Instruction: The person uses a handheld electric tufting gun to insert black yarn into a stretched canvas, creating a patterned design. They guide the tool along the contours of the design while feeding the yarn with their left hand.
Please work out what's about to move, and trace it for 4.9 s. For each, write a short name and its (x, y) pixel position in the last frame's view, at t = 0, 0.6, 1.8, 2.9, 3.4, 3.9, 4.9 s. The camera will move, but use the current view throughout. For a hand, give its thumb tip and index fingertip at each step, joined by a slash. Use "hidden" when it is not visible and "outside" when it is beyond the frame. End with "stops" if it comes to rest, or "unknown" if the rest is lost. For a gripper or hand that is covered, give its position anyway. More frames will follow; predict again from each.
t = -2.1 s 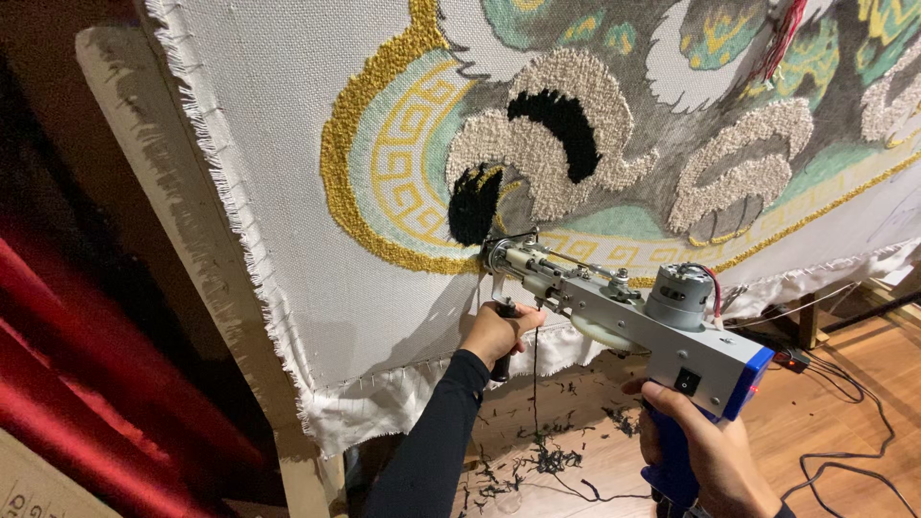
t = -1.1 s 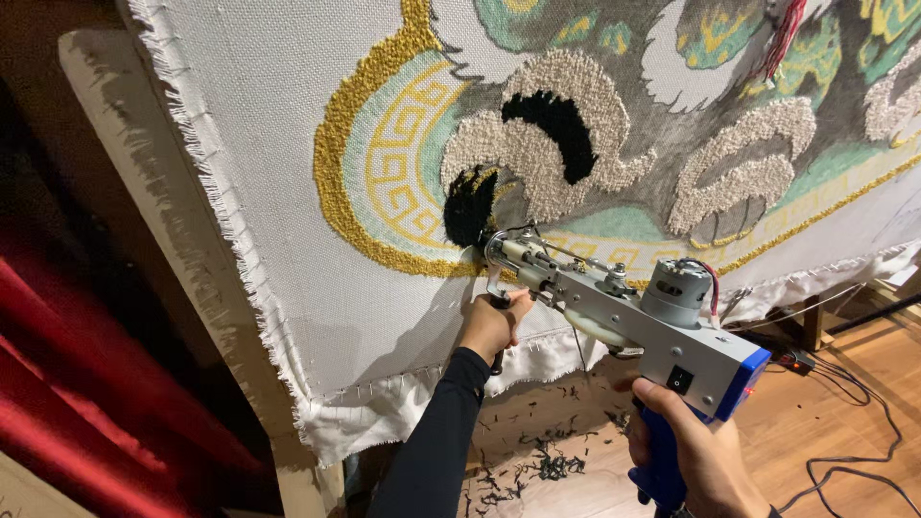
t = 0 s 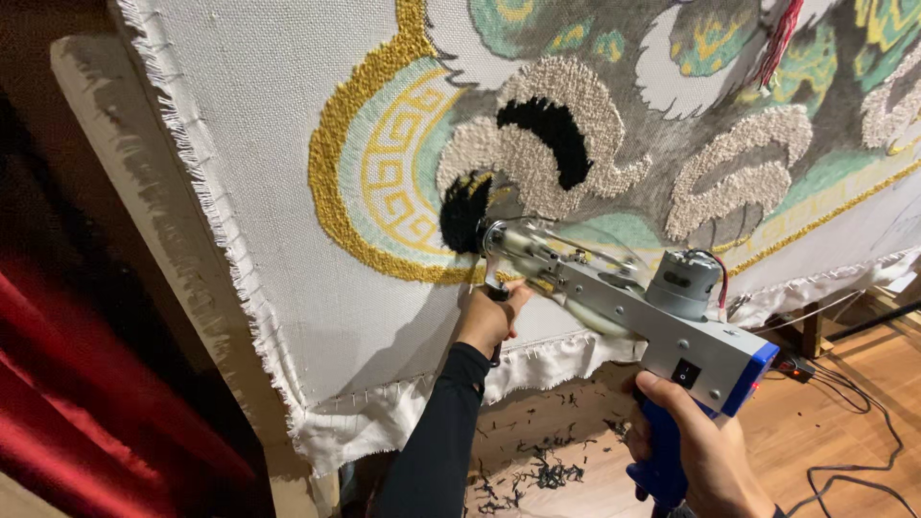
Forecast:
grey and blue electric tufting gun: (658, 324) (657, 320) (667, 320) (765, 342) (836, 320) (883, 312) (837, 290)
left hand: (528, 289)/(526, 283) (526, 282)/(525, 278) (529, 278)/(529, 272) (596, 302)/(595, 298) (644, 306)/(643, 304) (658, 296)/(661, 295) (592, 262)/(598, 261)
right hand: (648, 380)/(644, 393) (643, 371)/(628, 385) (653, 380)/(640, 394) (779, 409)/(731, 391) outside/(806, 389) (732, 385)/(706, 352) outside

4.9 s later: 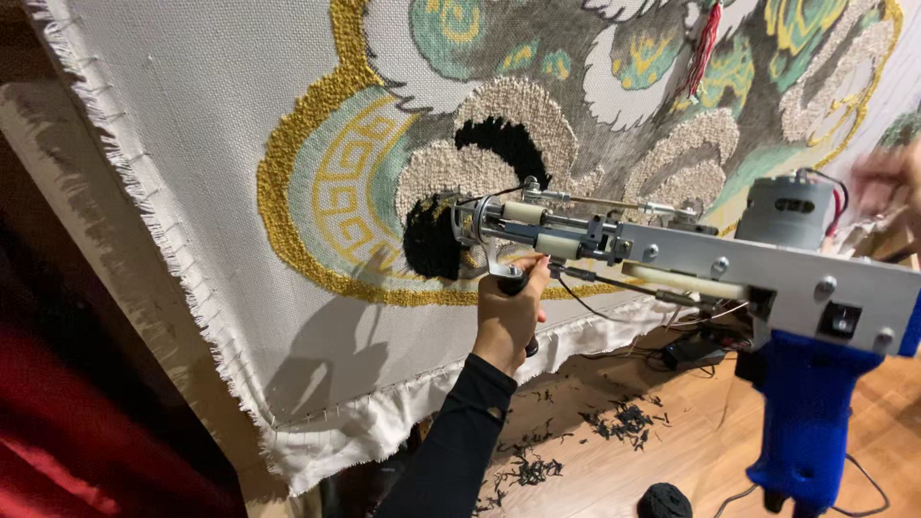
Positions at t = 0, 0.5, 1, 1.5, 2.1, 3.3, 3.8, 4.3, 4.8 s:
grey and blue electric tufting gun: (753, 270) (711, 323) (700, 312) (713, 287) (699, 317) (653, 328) (646, 325) (632, 318) (653, 335)
left hand: (545, 264)/(551, 263) (517, 272)/(523, 266) (502, 269)/(508, 270) (529, 284)/(539, 285) (548, 315)/(544, 315) (521, 334)/(524, 341) (518, 338)/(519, 354) (507, 324)/(507, 334) (517, 334)/(525, 348)
right hand: (861, 299)/(864, 290) (777, 169)/(775, 144) (697, 301)/(663, 264) (783, 361)/(709, 381) (711, 362)/(696, 386) (659, 371)/(650, 392) (651, 368)/(645, 389) (628, 360)/(632, 381) (662, 378)/(650, 395)

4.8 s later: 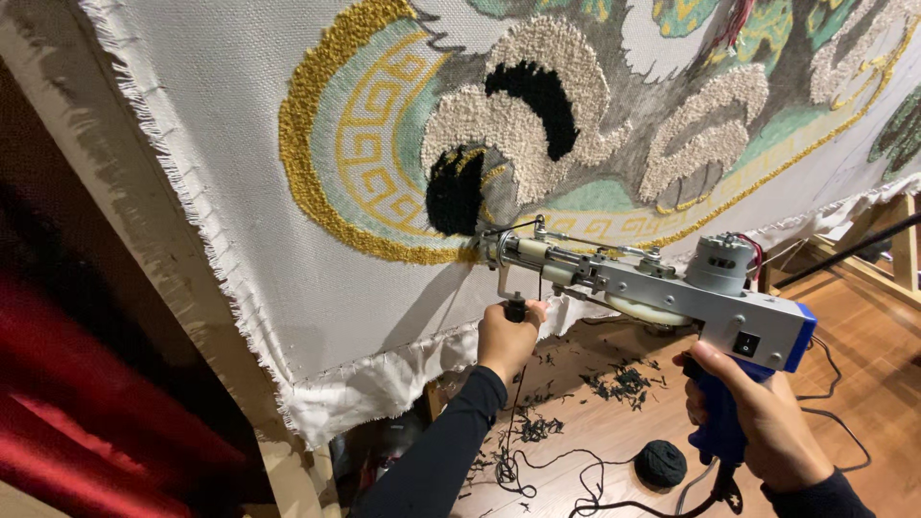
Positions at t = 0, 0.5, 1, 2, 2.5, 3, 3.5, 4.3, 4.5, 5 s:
grey and blue electric tufting gun: (691, 304) (692, 301) (688, 296) (629, 309) (628, 307) (635, 302) (638, 298) (641, 292) (646, 289) (647, 286)
left hand: (538, 299)/(545, 313) (540, 303)/(543, 309) (544, 296)/(536, 314) (516, 282)/(511, 287) (510, 272)/(511, 277) (515, 269)/(512, 284) (516, 263)/(506, 288) (511, 261)/(505, 267) (512, 253)/(507, 266) (514, 249)/(497, 276)
right hand: (702, 350)/(684, 366) (699, 346)/(688, 364) (696, 342)/(685, 361) (631, 358)/(638, 374) (625, 360)/(634, 387) (628, 351)/(630, 368) (629, 349)/(628, 364) (634, 337)/(627, 356) (634, 336)/(626, 349) (636, 333)/(628, 347)

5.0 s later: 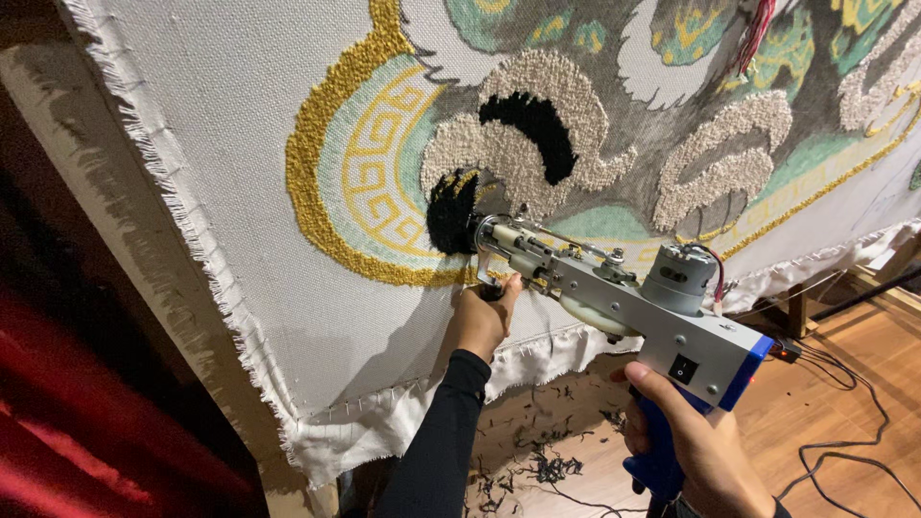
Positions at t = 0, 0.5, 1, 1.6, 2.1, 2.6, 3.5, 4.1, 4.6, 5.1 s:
grey and blue electric tufting gun: (652, 321) (652, 322) (630, 340) (643, 331) (644, 330) (646, 328) (653, 323) (690, 324) (760, 347) (735, 358)
left hand: (520, 279)/(503, 306) (518, 279)/(513, 289) (514, 283)/(508, 310) (516, 277)/(504, 299) (515, 275)/(512, 283) (517, 272)/(512, 294) (517, 263)/(511, 270) (540, 280)/(540, 275) (576, 304)/(578, 306) (570, 329)/(574, 332)
right hand: (636, 370)/(630, 384) (633, 373)/(636, 388) (613, 388)/(626, 410) (620, 373)/(630, 396) (621, 376)/(629, 395) (623, 370)/(632, 390) (630, 373)/(633, 389) (675, 381)/(669, 381) (772, 408)/(724, 394) (744, 418)/(732, 431)

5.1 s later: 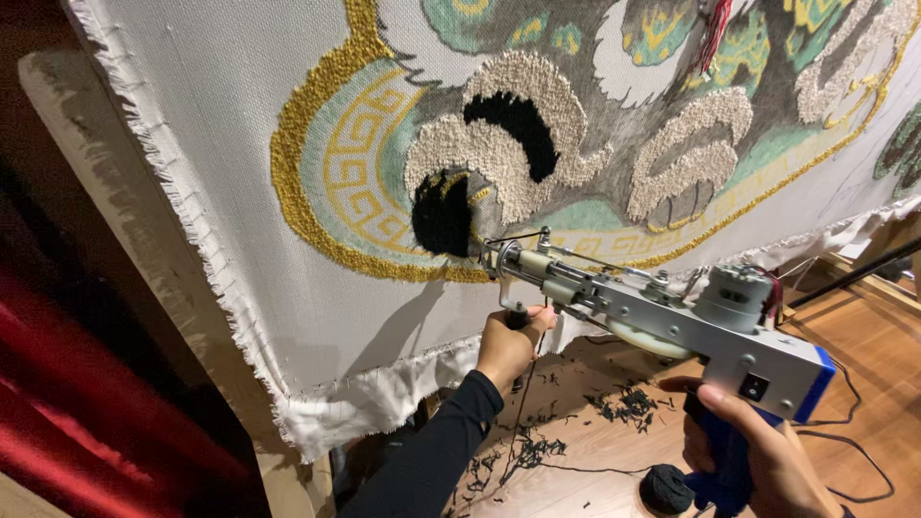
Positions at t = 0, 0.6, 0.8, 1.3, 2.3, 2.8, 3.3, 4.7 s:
grey and blue electric tufting gun: (699, 335) (671, 334) (668, 331) (652, 323) (618, 324) (616, 324) (610, 324) (616, 317)
left hand: (548, 312)/(553, 316) (538, 327)/(537, 331) (535, 325)/(534, 330) (526, 317)/(521, 318) (511, 310)/(510, 321) (509, 314)/(505, 321) (506, 295)/(502, 294) (501, 282)/(501, 275)
right hand: (706, 390)/(697, 403) (680, 387)/(660, 402) (675, 386)/(643, 392) (655, 375)/(629, 383) (614, 370)/(602, 381) (611, 369)/(593, 375) (598, 365)/(607, 393) (602, 359)/(607, 376)

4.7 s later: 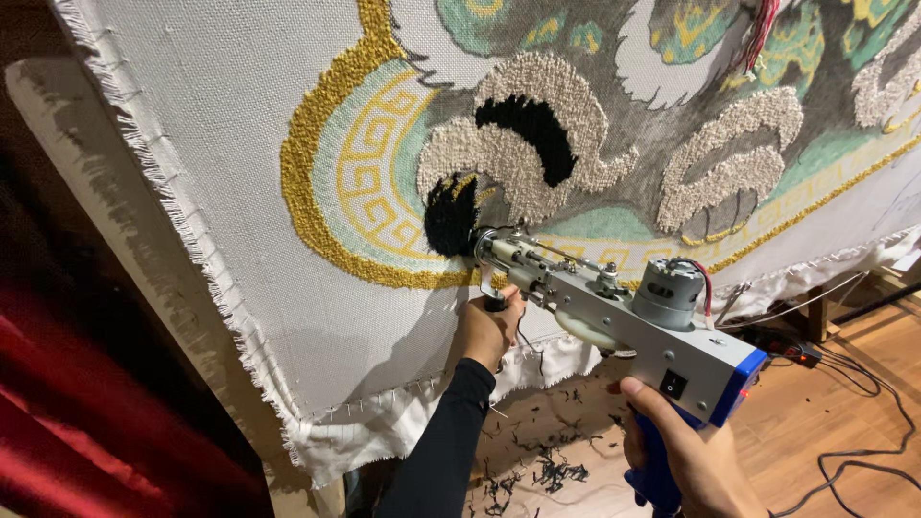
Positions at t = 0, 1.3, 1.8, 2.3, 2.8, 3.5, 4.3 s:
grey and blue electric tufting gun: (643, 337) (650, 340) (720, 347) (768, 359) (720, 358) (697, 348) (660, 336)
left hand: (520, 295)/(520, 287) (523, 295)/(520, 289) (565, 314)/(543, 301) (580, 317)/(576, 322) (567, 337)/(570, 336) (557, 333)/(560, 338) (539, 323)/(539, 329)
right hand: (628, 384)/(634, 402) (634, 386)/(636, 397) (725, 407)/(711, 407) (781, 426)/(724, 403) (731, 418)/(719, 431) (707, 403)/(691, 413) (662, 388)/(664, 429)

